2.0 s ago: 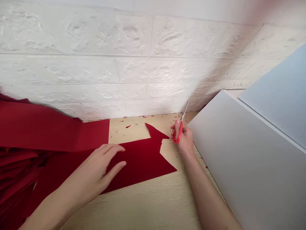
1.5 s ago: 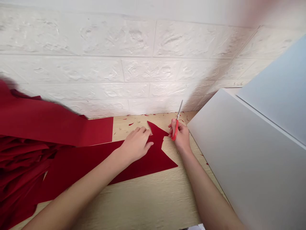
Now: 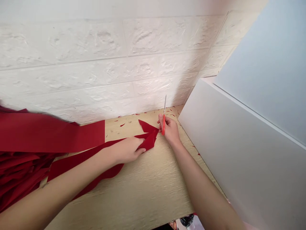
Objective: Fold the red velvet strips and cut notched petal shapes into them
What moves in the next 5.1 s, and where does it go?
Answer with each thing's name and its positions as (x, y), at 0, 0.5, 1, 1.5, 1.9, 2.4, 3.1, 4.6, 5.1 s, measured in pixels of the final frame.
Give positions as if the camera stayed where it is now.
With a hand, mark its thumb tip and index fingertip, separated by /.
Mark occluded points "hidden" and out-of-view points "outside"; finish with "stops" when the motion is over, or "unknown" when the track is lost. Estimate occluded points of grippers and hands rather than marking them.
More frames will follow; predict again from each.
red-handled scissors: (164, 118) (164, 118) (163, 119) (159, 121) (150, 125) (139, 132) (135, 139) stops
red velvet strip with notched end: (108, 163) (110, 161) (109, 162) (113, 165) (110, 167) (103, 161) (96, 160) (96, 160) (99, 161)
triangular red velvet offcut: (148, 127) (148, 127) (152, 133) (149, 133) (143, 130) (139, 129) stops
left hand: (145, 149)/(143, 151) (147, 143)/(146, 134) (148, 144)/(145, 139) (140, 132)/(139, 132) (138, 133)/(138, 134) (127, 124)/(127, 129) (121, 121)/(121, 128) (122, 120)/(123, 125) (124, 123)/(123, 129)
right hand: (158, 114)/(158, 124) (157, 114)/(158, 124) (158, 114)/(158, 125) (143, 126)/(151, 129) (134, 134)/(142, 133) (127, 140)/(134, 137) (126, 144)/(135, 145) (125, 142)/(133, 147) (125, 140)/(134, 145)

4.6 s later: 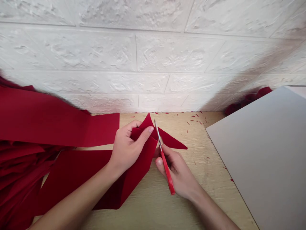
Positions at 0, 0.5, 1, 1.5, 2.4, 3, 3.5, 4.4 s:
left hand: (152, 127)/(151, 131) (154, 130)/(151, 138) (155, 130)/(153, 138) (156, 130)/(154, 136) (154, 128)/(152, 133) stops

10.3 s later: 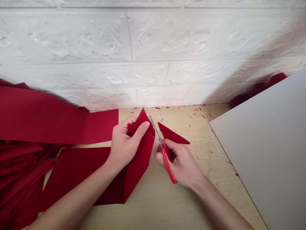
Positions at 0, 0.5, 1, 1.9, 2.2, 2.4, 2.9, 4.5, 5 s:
red-handled scissors: (163, 146) (162, 146) (162, 145) (166, 146) (173, 143) (177, 141) (181, 143) hidden hidden
red velvet strip with notched end: (121, 181) (121, 181) (121, 181) (121, 181) (123, 185) (124, 188) (129, 193) (121, 178) (116, 184)
right hand: (151, 155)/(163, 159) (150, 153)/(162, 158) (151, 153)/(158, 157) (153, 155)/(160, 155) (161, 148)/(163, 151) (169, 146)/(165, 151) (166, 153)/(170, 153) unknown

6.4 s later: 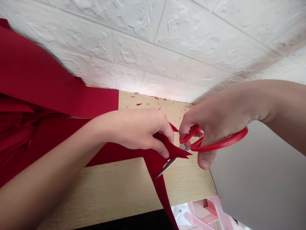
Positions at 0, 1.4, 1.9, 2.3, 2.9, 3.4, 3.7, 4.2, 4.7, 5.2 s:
red-handled scissors: (188, 147) (185, 152) (184, 153) (180, 152) (177, 153) (175, 153) (175, 153) (174, 154) (173, 155) (171, 156)
left hand: (167, 153)/(173, 161) (166, 165)/(168, 165) (164, 164)/(166, 165) (166, 164)/(160, 162) (165, 164)/(163, 164) (165, 162)/(162, 161) (164, 161)/(164, 163) (164, 162)/(165, 164) (166, 166)/(163, 167) (164, 167)/(162, 166)
right hand: (182, 87)/(192, 97) (202, 181)/(195, 168) (203, 182)/(190, 171) (201, 179)/(185, 170) (198, 177)/(184, 174) (197, 175)/(180, 173) (196, 177)/(181, 174) (192, 176)/(182, 174) (194, 180)/(182, 176) (192, 179)/(184, 175)

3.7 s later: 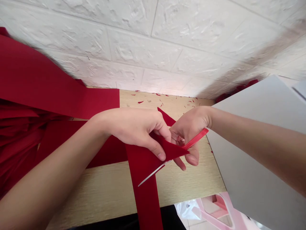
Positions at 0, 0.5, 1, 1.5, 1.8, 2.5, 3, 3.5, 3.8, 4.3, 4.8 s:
red-handled scissors: (178, 151) (178, 151) (176, 153) (175, 154) (175, 154) (189, 123) (187, 150) stops
red velvet strip with notched end: (116, 151) (116, 152) (115, 152) (115, 152) (115, 152) (107, 142) (108, 145) (108, 145) (108, 145) (110, 144) (111, 144)
left hand: (167, 159)/(167, 161) (167, 160)/(169, 162) (169, 165)/(167, 166) (168, 165)/(165, 164) (167, 165)/(169, 166) (154, 118)/(156, 120) (158, 121)/(151, 124) (157, 119)/(154, 122) (158, 120)/(155, 122) (157, 121)/(160, 123) (159, 122)/(160, 122)
right hand: (202, 175)/(186, 172) (197, 174)/(187, 171) (199, 179)/(187, 173) (197, 178)/(189, 173) (200, 180)/(185, 170) (202, 150)/(183, 138) (184, 168)/(183, 162) (182, 167)/(181, 163) (182, 166)/(180, 162) (185, 163)/(181, 161) (184, 169)/(181, 163)

